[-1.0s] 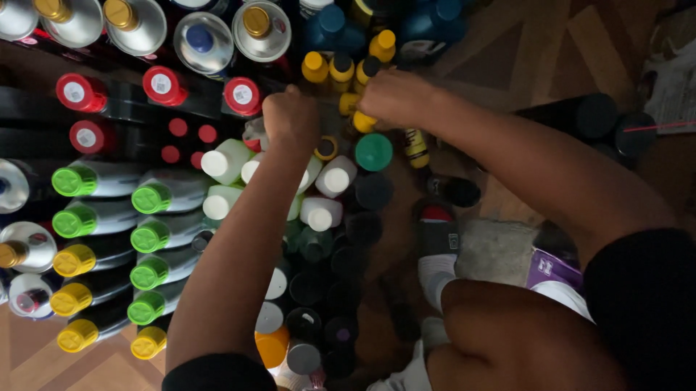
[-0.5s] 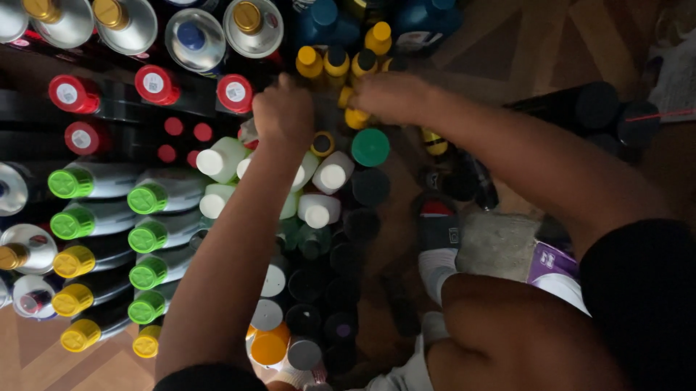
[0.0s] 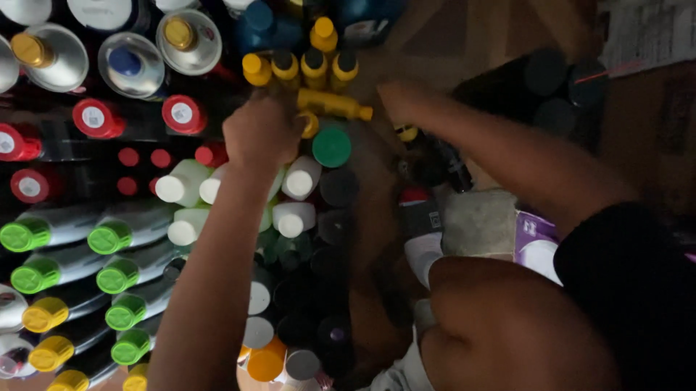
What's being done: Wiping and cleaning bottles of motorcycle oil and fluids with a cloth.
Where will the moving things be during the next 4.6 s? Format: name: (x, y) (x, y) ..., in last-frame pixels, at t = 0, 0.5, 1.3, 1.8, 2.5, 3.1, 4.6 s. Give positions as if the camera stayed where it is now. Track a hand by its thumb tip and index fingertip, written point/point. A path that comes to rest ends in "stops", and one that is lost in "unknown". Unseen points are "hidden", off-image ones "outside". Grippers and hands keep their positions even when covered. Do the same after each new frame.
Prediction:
yellow bottle with yellow cap: (332, 104) (332, 104) (363, 95) (357, 111) (394, 151) stops
yellow bottle with yellow cap: (308, 124) (328, 120) (370, 113) (363, 153) stops
yellow bottle with yellow cap: (257, 71) (257, 71) (257, 71) (257, 71) (284, 83) (284, 83) (368, 84)
yellow bottle with black cap: (406, 131) (401, 87) (445, 94) stops
yellow bottle with black cap: (286, 68) (286, 68) (286, 68) (286, 68) (301, 80) (312, 89) hidden
yellow bottle with black cap: (314, 67) (314, 67) (314, 67) (314, 67) (314, 67) (336, 96) (362, 121)
yellow bottle with black cap: (345, 68) (345, 68) (345, 68) (345, 68) (359, 89) (357, 89) hidden
left hand: (305, 121)/(286, 104) (329, 113)/(316, 81) (369, 114)/(357, 102) (286, 92)/(261, 77) (302, 97)/(302, 84) (326, 101)/(309, 81) (347, 90)/(342, 62)
right hand: (389, 115)/(387, 93) (398, 114)/(398, 80) (371, 101)/(367, 93) (373, 131)/(378, 118) (370, 125)/(387, 100) (363, 122)/(348, 113) (385, 90)/(372, 50)

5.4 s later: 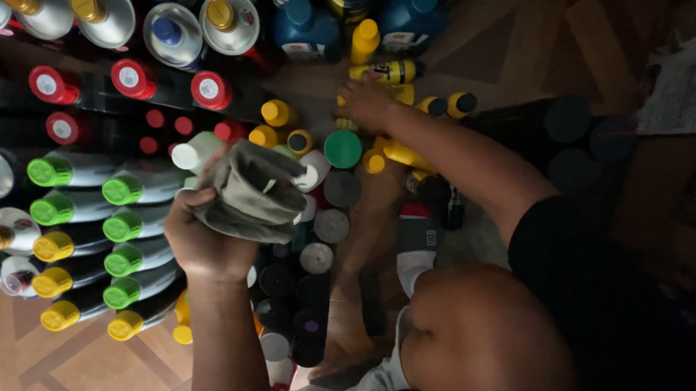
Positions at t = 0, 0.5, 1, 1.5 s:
grey cloth: (252, 191) (233, 210) (249, 219) (334, 302)
yellow bottle with yellow cap: (400, 95) (400, 95) (400, 155) outside
yellow bottle with black cap: (348, 114) (386, 136) (386, 136) hidden
left hand: (200, 194)/(223, 145) (180, 214)/(207, 167) (234, 251)/(195, 197) (382, 319)/(355, 236)
right hand: (356, 122)/(335, 116) (400, 103)/(396, 101) (420, 109)/(369, 88) (322, 358)/(289, 327)

